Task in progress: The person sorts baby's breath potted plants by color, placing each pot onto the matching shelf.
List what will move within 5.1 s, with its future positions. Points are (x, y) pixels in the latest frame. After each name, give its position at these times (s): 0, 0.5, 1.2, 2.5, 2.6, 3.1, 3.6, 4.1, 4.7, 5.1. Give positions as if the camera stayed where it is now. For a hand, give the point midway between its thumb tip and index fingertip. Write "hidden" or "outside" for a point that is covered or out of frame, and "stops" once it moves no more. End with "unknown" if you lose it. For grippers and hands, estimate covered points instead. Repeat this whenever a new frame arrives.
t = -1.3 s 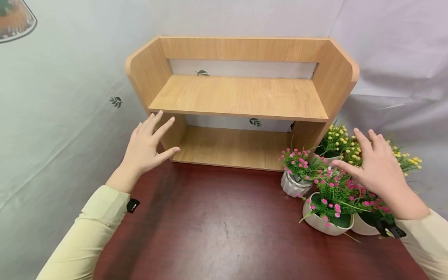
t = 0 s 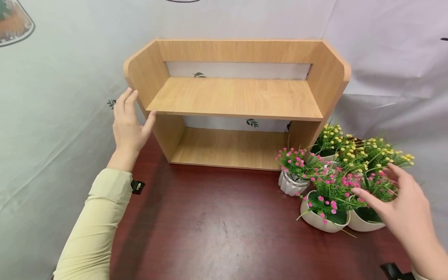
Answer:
right hand: (374, 176) (373, 201) (375, 220) (342, 222) (341, 221) (338, 221) (335, 220) (335, 220) (336, 216) (334, 211)

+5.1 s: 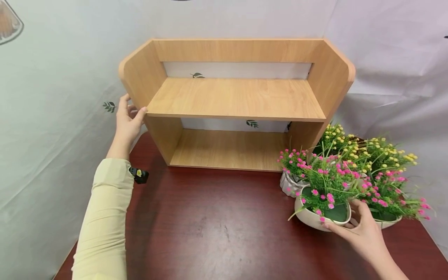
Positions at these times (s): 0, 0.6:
pink baby's breath in oval cream pot: (326, 199) (322, 188)
right hand: (339, 213) (336, 202)

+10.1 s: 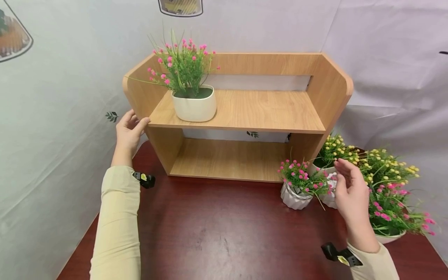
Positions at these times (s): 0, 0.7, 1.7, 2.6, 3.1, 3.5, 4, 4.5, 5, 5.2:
pink baby's breath in ribbed white pot: (298, 186) (298, 186) (298, 186) (297, 185) (296, 187) (297, 189) (297, 189) (297, 188) (299, 177) (299, 172)
right hand: (340, 167) (334, 191) (308, 196) (298, 189) (299, 192) (299, 193) (298, 193) (299, 189) (298, 182) (298, 177)

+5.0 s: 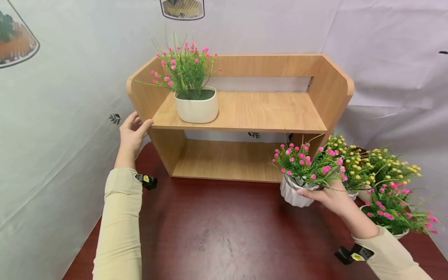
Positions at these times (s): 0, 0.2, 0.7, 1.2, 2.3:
pink baby's breath in ribbed white pot: (301, 177) (302, 172) (307, 154) (308, 132) (286, 105)
right hand: (300, 181) (300, 177) (307, 154) (309, 126) (283, 101)

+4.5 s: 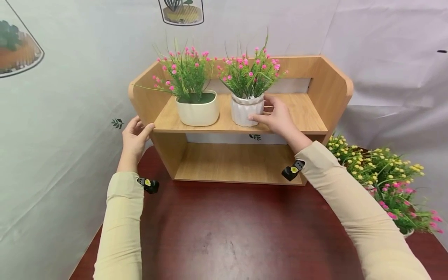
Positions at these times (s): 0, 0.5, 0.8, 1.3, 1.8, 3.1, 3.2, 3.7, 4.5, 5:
right hand: (252, 104) (247, 102) (249, 102) (262, 105) (283, 116) (343, 142) (349, 143) (377, 156) (411, 180) (440, 197)

